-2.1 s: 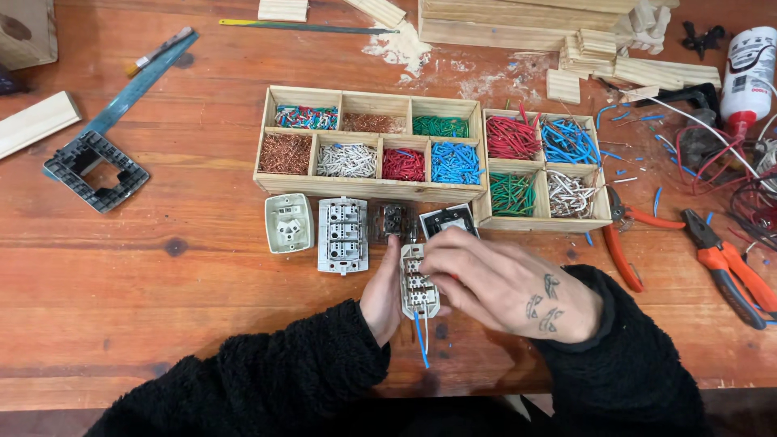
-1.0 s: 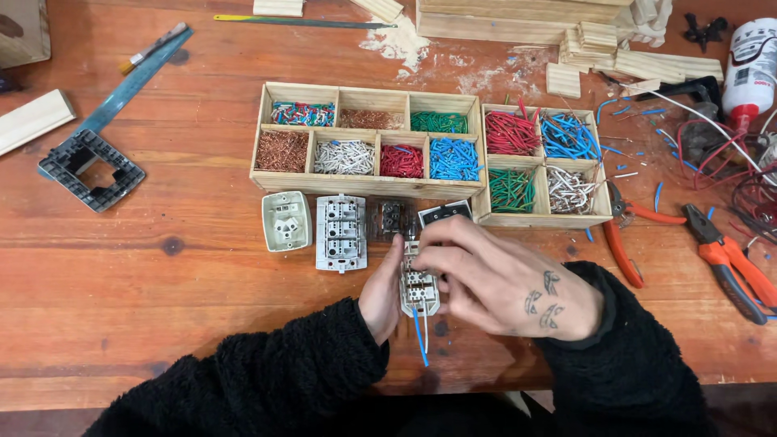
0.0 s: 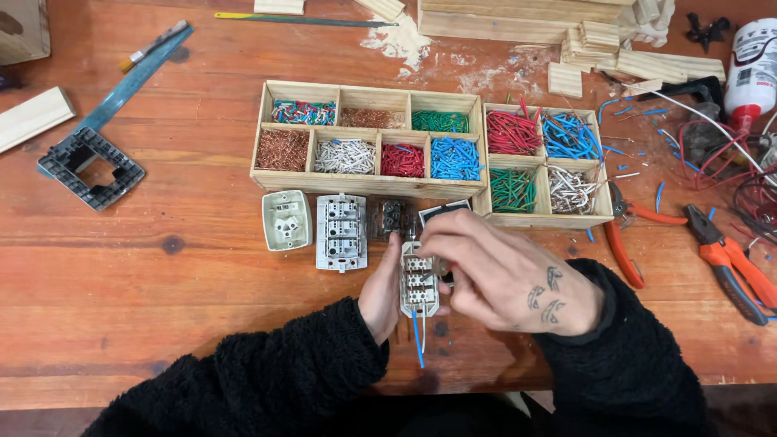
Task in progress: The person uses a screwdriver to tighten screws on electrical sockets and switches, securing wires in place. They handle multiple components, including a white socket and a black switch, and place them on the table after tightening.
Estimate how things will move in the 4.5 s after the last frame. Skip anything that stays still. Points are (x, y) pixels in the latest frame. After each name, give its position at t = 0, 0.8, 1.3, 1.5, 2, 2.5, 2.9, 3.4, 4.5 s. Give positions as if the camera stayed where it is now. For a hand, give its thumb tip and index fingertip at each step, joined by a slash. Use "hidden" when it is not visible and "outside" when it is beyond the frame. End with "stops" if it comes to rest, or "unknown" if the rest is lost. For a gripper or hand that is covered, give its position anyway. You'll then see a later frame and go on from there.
left hand: (393, 235)/(442, 254) (394, 235)/(445, 255) (394, 235)/(450, 239) (392, 234)/(439, 253) (393, 235)/(441, 247) (396, 236)/(444, 259) (395, 236)/(445, 259) (396, 234)/(446, 258) (392, 233)/(439, 251)
right hand: (456, 270)/(423, 252) (447, 276)/(419, 266) (440, 288)/(417, 272) (462, 268)/(441, 254) (427, 255)/(441, 224) (450, 263)/(422, 248) (448, 261)/(425, 257) (430, 268)/(427, 247) (480, 245)/(465, 236)

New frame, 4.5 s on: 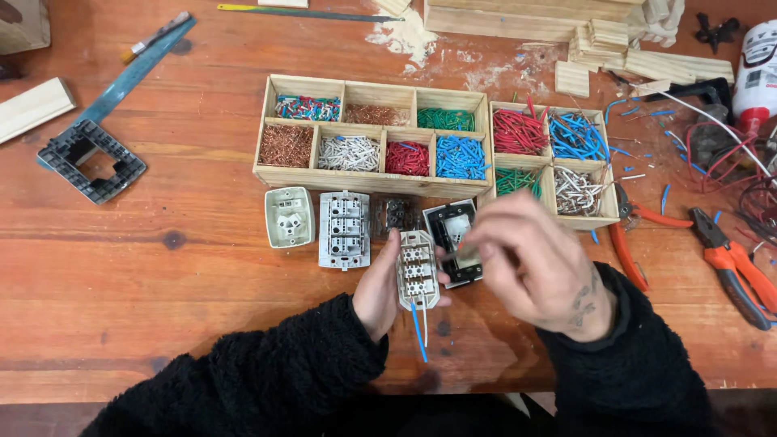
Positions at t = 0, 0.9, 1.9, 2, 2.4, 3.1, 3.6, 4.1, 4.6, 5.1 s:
left hand: (394, 230)/(441, 249) (412, 243)/(389, 242) (411, 244)/(415, 244) (410, 243)/(414, 233) (410, 244)/(416, 246) (409, 245)/(388, 244) (412, 243)/(420, 242) (414, 246)/(391, 242) (392, 234)/(421, 236) (386, 229)/(437, 243)
right hand: (485, 244)/(470, 235) (427, 272)/(438, 263) (425, 302)/(422, 276) (452, 284)/(419, 273) (448, 293)/(421, 288) (452, 291)/(426, 279) (436, 309)/(427, 293) (432, 303)/(430, 288) (445, 304)/(432, 300) (459, 299)/(423, 297)

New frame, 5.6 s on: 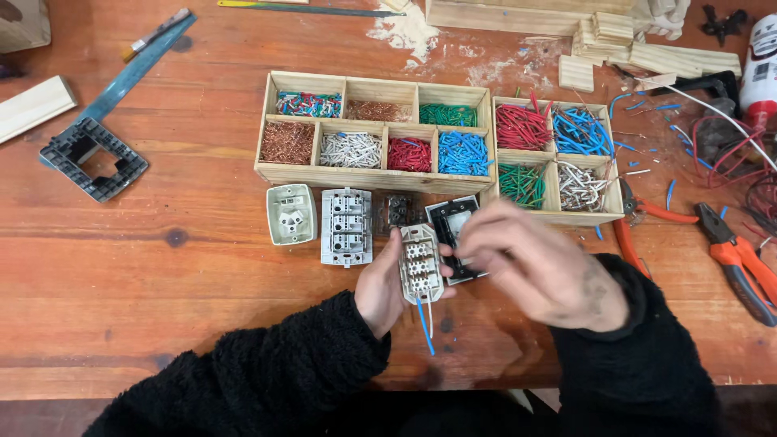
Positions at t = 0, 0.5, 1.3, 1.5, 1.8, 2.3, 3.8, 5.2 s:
white triple socket module: (420, 263) (408, 253) (391, 239) (380, 232) (397, 244) (405, 251) (408, 259) (416, 274)
short white wire: (430, 314) (430, 306) (424, 319) (425, 331) (545, 276) hidden (614, 204) (614, 204)
left hand: (395, 230)/(439, 239) (391, 231)/(414, 226) (359, 216)/(397, 210) (344, 209)/(391, 205) (372, 215)/(409, 214) (384, 216)/(425, 223) (388, 222)/(434, 224) (404, 230)/(444, 239)
right hand: (481, 256)/(465, 253) (437, 302)/(432, 308) (423, 328)/(434, 335) (432, 349)/(445, 348) (548, 303)/(547, 300) (598, 220)/(602, 208) (419, 265)/(448, 234) (444, 258)/(434, 238)

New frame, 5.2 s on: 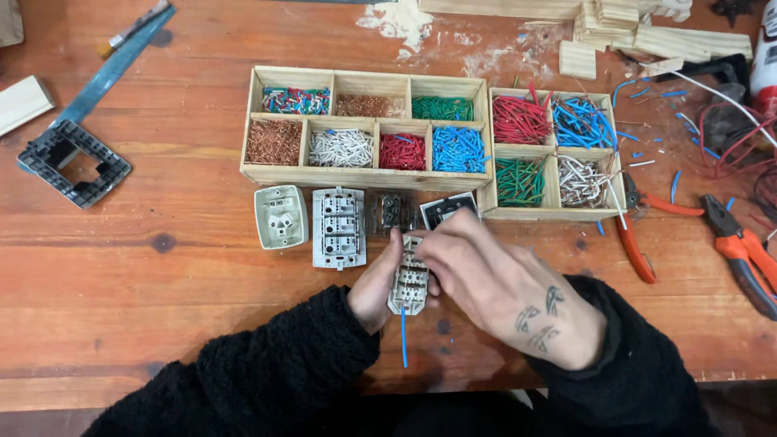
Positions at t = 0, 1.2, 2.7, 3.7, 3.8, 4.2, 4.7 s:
orange-handled screwdriver: hidden hidden hidden hidden (442, 282) (461, 266) (488, 243)
right hand: (434, 266)/(423, 245) (421, 278)/(420, 265) (447, 265)/(419, 250) (432, 270)/(416, 268) (416, 293)/(422, 276) (428, 268)/(414, 252) (489, 249)/(488, 231)

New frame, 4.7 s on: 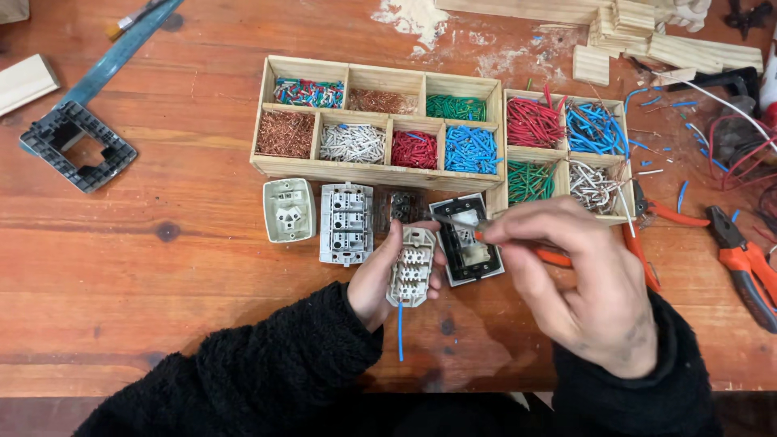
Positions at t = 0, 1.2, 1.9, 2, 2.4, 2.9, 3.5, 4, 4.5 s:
white triple socket module: (412, 266) (390, 244) (386, 240) (384, 240) (385, 241) (391, 246) (395, 249) stops
orange-handled screwdriver: (510, 243) (464, 241) (440, 275) (459, 283) (436, 270) (450, 291) stops
left hand: (397, 224)/(438, 228) (363, 213)/(403, 204) (358, 211)/(400, 199) (352, 211)/(400, 200) (354, 211)/(401, 201) (362, 210)/(412, 207) (365, 213)/(420, 212) stops
right hand: (511, 249)/(510, 231) (443, 244)/(481, 227) (453, 302)/(451, 289) (447, 308)/(448, 264) (451, 292)/(450, 278) (443, 294)/(450, 284) (435, 304)/(445, 284) (449, 296)/(455, 283) (450, 293)/(449, 274)

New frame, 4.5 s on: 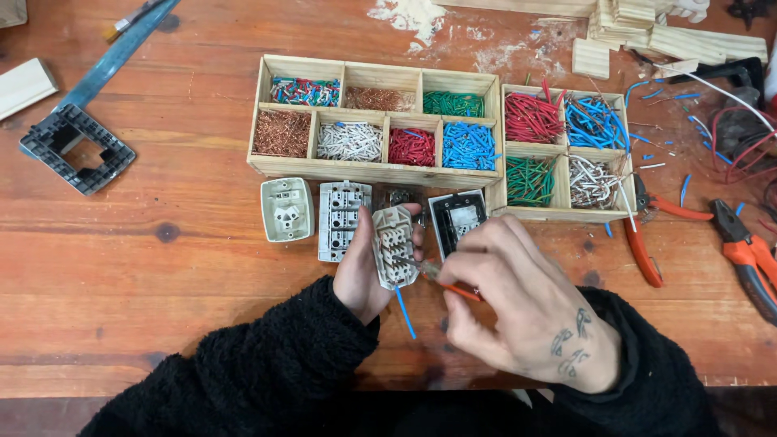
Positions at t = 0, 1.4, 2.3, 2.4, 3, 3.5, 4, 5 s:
orange-handled screwdriver: (449, 283) hidden (399, 296) (359, 316) (426, 346) (465, 280) (458, 270) (422, 286)
left hand: (363, 210)/(419, 209) (365, 208)/(422, 210) (360, 205)/(418, 208) (357, 207)/(417, 210) (351, 204)/(409, 207) (348, 203)/(407, 202) (358, 207)/(403, 199) (364, 209)/(412, 203)
right hand: (447, 290)/(446, 271) (452, 298)/(442, 288) (418, 304)/(424, 272) (408, 295)/(414, 269) (368, 352)/(388, 307) (420, 274)/(420, 285) (419, 280)/(439, 233) (422, 320)/(433, 297)

